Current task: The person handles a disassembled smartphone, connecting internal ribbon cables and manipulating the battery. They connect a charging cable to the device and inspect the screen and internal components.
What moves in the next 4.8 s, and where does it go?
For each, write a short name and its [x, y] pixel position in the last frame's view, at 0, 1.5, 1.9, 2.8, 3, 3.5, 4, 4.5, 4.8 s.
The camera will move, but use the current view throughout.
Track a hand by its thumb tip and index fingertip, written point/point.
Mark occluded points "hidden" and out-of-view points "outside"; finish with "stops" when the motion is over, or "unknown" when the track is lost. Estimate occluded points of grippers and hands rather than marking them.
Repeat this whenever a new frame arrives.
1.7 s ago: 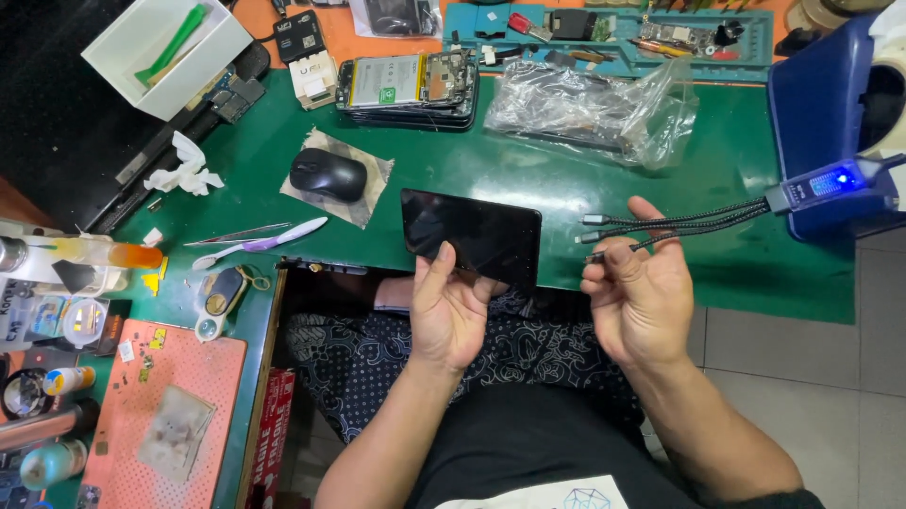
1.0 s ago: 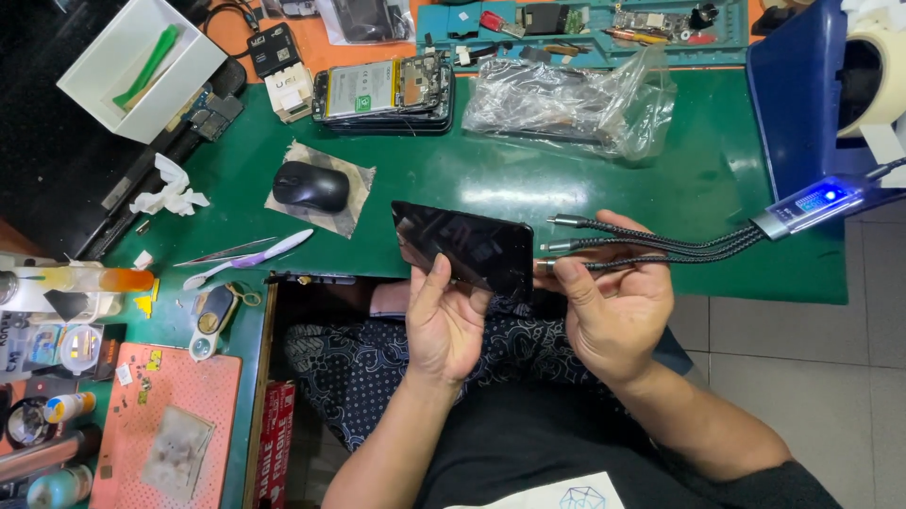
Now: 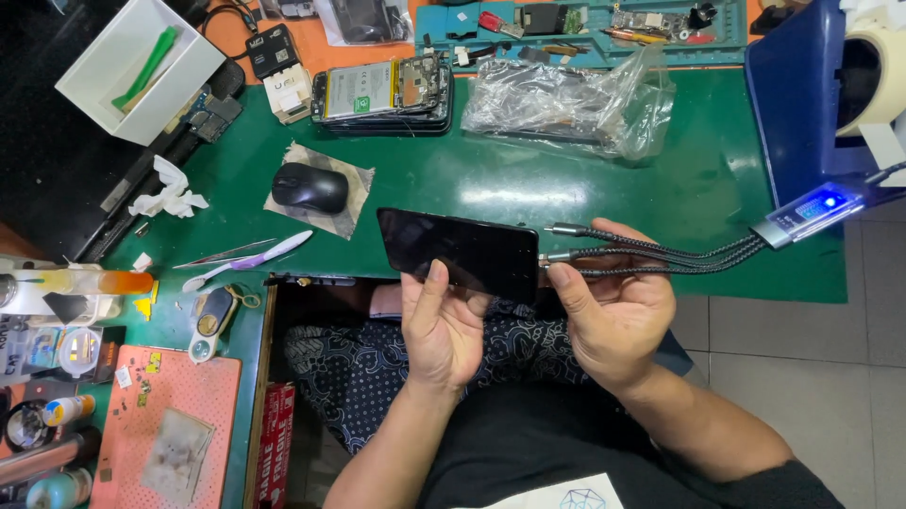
black smartphone with open back: [460, 253] [451, 91] outside outside outside outside stops
braided multi-head charging cable with blue LED: [705, 260] [561, 190] [646, 81] [574, 49] [572, 50] [586, 48] stops
left hand: [436, 267]/[422, 234] [435, 133]/[403, 91] outside outside outside outside outside outside outside
right hand: [556, 267]/[597, 225] [558, 174]/[568, 70] outside outside outside outside outside outside outside

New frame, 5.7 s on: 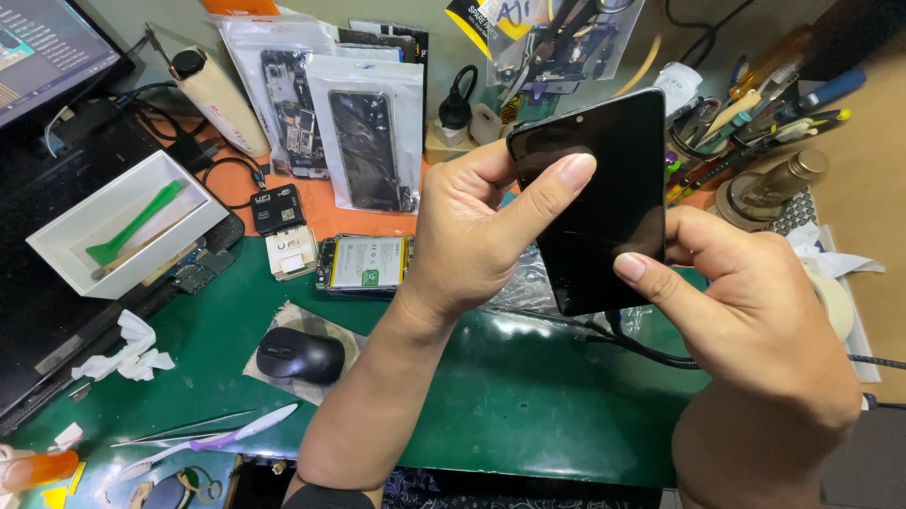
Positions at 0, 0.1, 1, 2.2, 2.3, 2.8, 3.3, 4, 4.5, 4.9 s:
black smartphone with open back: [597, 204] [597, 204] [593, 204] [594, 205] [594, 205] [604, 210] [593, 217] [599, 328] [608, 290] [614, 284]
braided multi-head charging cable with blue LED: [658, 355] [658, 355] [657, 354] [652, 352] [652, 352] [649, 367] [650, 361] [880, 345] outside outside
blue phone motherboard: hidden hidden hidden hidden hidden hidden hidden [609, 346] [538, 292] [543, 297]
left hand: [579, 168]/[586, 146] [579, 171]/[586, 148] [576, 171]/[585, 149] [576, 174]/[583, 151] [577, 173]/[583, 152] [578, 174]/[587, 158] [575, 179]/[582, 166] [577, 336]/[599, 307] [549, 262]/[562, 279] [571, 264]/[598, 271]
right hand: [629, 262]/[625, 265] [629, 261]/[625, 266] [625, 261]/[624, 268] [623, 260]/[622, 265] [624, 261]/[623, 268] [624, 262]/[625, 259] [624, 266]/[629, 277] [616, 331]/[580, 276] [660, 358]/[643, 218] [663, 358]/[654, 217]

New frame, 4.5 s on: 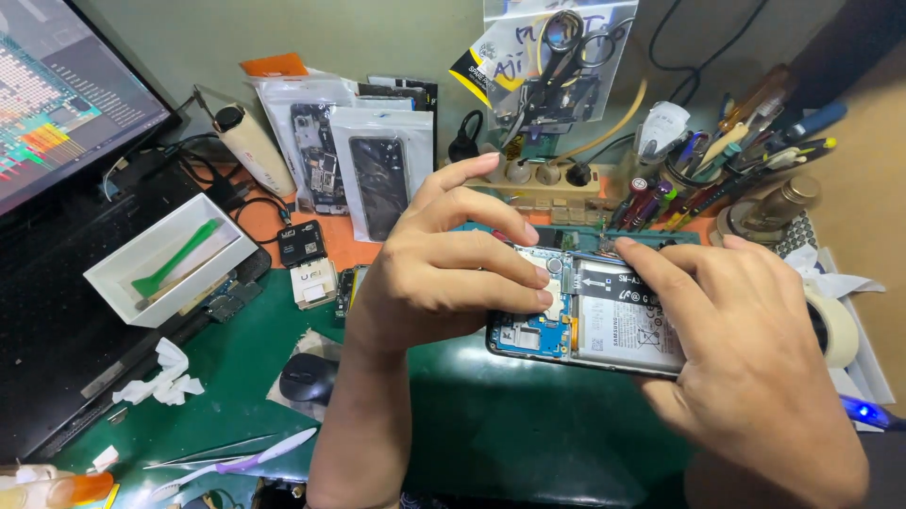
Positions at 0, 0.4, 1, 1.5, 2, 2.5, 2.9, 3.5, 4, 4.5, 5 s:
black smartphone with open back: [595, 311] [600, 305] [612, 317] [614, 318] [619, 299] [523, 249] [515, 268] [532, 261] [547, 249] [543, 257] [557, 268]
braided multi-head charging cable with blue LED: [864, 413] [876, 414] [894, 422] [892, 418] [869, 398] [727, 314] [696, 316] [734, 350] [734, 346] [752, 349] outside
blue phone motherboard: [532, 314] [536, 319] [557, 335] [576, 352] [562, 291] [441, 227] [425, 247] [451, 223] [473, 202] [464, 210] [474, 220]
left hand: [533, 285]/[547, 300] [552, 287]/[578, 293] [567, 317]/[588, 315] [569, 338]/[592, 337] [588, 409]/[580, 151] [472, 316]/[489, 154] [451, 336]/[460, 178] [475, 325]/[497, 168] [516, 272]/[508, 162] [500, 291]/[505, 162] [515, 304]/[512, 172]
right hand: [654, 377]/[627, 246] [657, 377]/[636, 245] [662, 377]/[637, 256] [675, 383]/[635, 266] [664, 357]/[655, 237] [684, 359]/[710, 264] [684, 328]/[683, 304] [662, 347]/[672, 239] [680, 336]/[676, 261] [713, 306]/[698, 270] [724, 293]/[681, 285]

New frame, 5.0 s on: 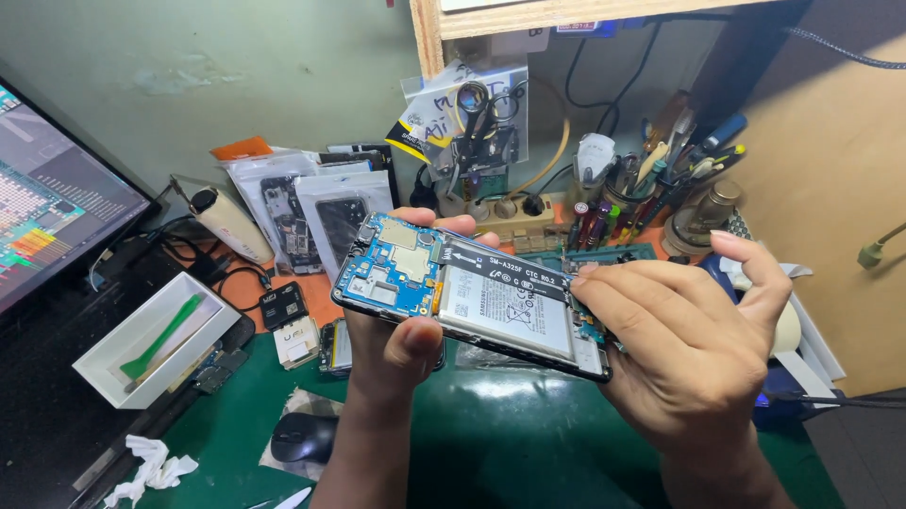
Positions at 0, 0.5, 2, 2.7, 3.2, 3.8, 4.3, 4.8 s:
black smartphone with open back: [470, 296] [472, 295] [489, 297] [539, 307] [391, 260] [384, 264] stops
braided multi-head charging cable with blue LED: [772, 400] [758, 399] [571, 378] [727, 368] [688, 368] [669, 366] stops
blue phone motherboard: [394, 266] [393, 268] [480, 235] [543, 266] [326, 214] [317, 223] stops
left hand: [424, 330]/[430, 220] [431, 332]/[428, 221] [443, 275]/[536, 247] [518, 296]/[571, 265] [318, 234]/[358, 174] [308, 243]/[327, 172] [303, 249]/[320, 176] [309, 255]/[323, 185]
right hand: [607, 296]/[578, 294] [597, 296]/[573, 285] [548, 429]/[608, 445] [556, 394]/[593, 406] [531, 345]/[519, 311] [502, 351]/[506, 319] [500, 348]/[506, 314] [501, 342]/[507, 316]

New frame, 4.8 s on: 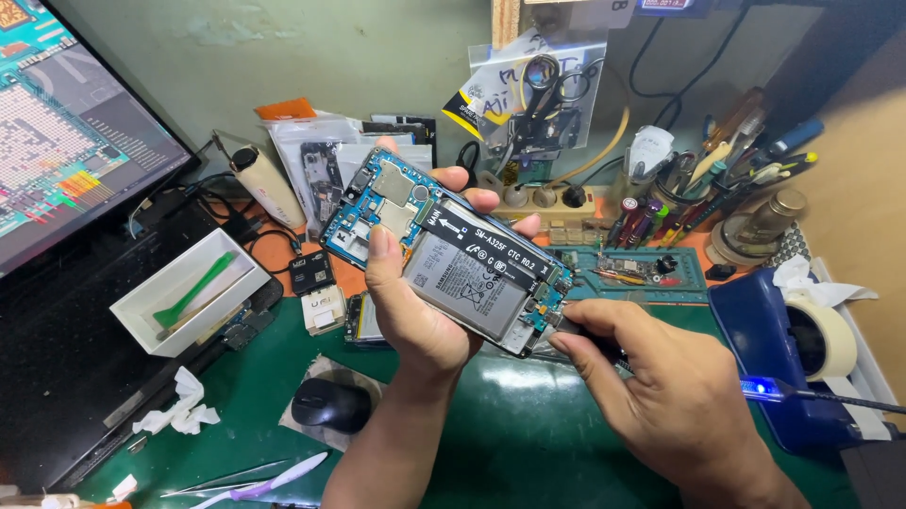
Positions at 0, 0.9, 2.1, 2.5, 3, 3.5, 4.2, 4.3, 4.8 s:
black smartphone with open back: [449, 252] [457, 258] [454, 261] [459, 265] [507, 269] [523, 286] [558, 280] [565, 284] [617, 319]
braided multi-head charging cable with blue LED: [759, 389] [769, 409] [773, 389] [768, 396] [779, 402] [778, 400] [635, 348] [633, 349] [701, 383]
blue phone motherboard: [382, 202] [391, 203] [391, 220] [398, 224] [476, 230] [493, 251] hidden hidden hidden
left hand: [377, 230]/[393, 157] [384, 222]/[434, 171] [389, 244]/[393, 167] [396, 248]/[415, 170] [474, 258]/[481, 169] [498, 270]/[496, 164] [598, 384]/[557, 185] [604, 394]/[561, 187] [647, 450]/[638, 238]
right hand: [561, 343]/[571, 316] [558, 354]/[572, 327] [598, 341]/[537, 321] [593, 359]/[545, 334] [561, 376]/[583, 266] [537, 371]/[533, 268] [611, 375]/[610, 243] [623, 387]/[608, 258] [665, 383]/[654, 307]

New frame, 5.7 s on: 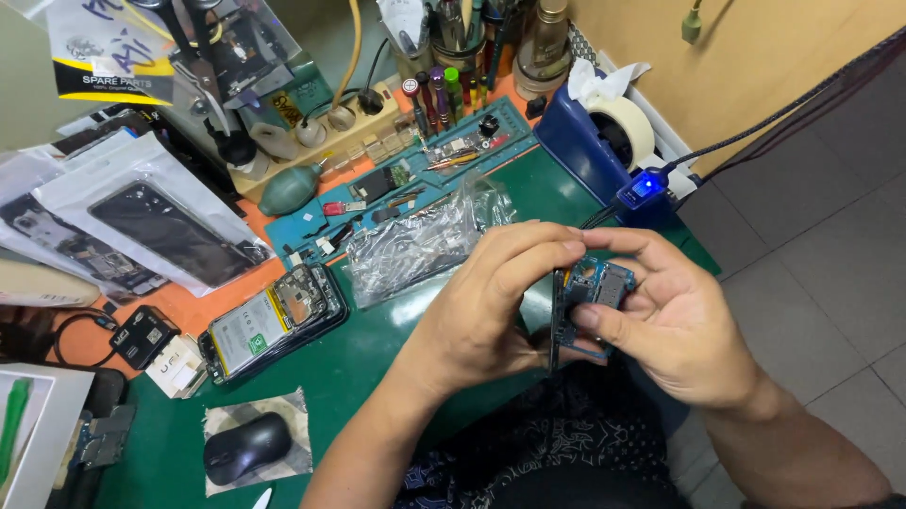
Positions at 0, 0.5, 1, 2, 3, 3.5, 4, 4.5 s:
braided multi-head charging cable with blue LED: [637, 192] [679, 214] [674, 205] [658, 202] [668, 208] [678, 215] [677, 213] [673, 208]
left hand: [596, 357]/[571, 248] [594, 360]/[572, 255] [592, 354]/[575, 260] [597, 361]/[582, 266] [597, 359]/[572, 256] [601, 368]/[587, 266] [599, 365]/[585, 264] [596, 357]/[571, 251]
right hand: [586, 316]/[585, 238] [584, 318]/[584, 233] [574, 328]/[579, 242] [582, 304]/[591, 311] [606, 290]/[604, 312] [587, 292]/[580, 290] [595, 280]/[587, 296] [569, 321]/[575, 330]

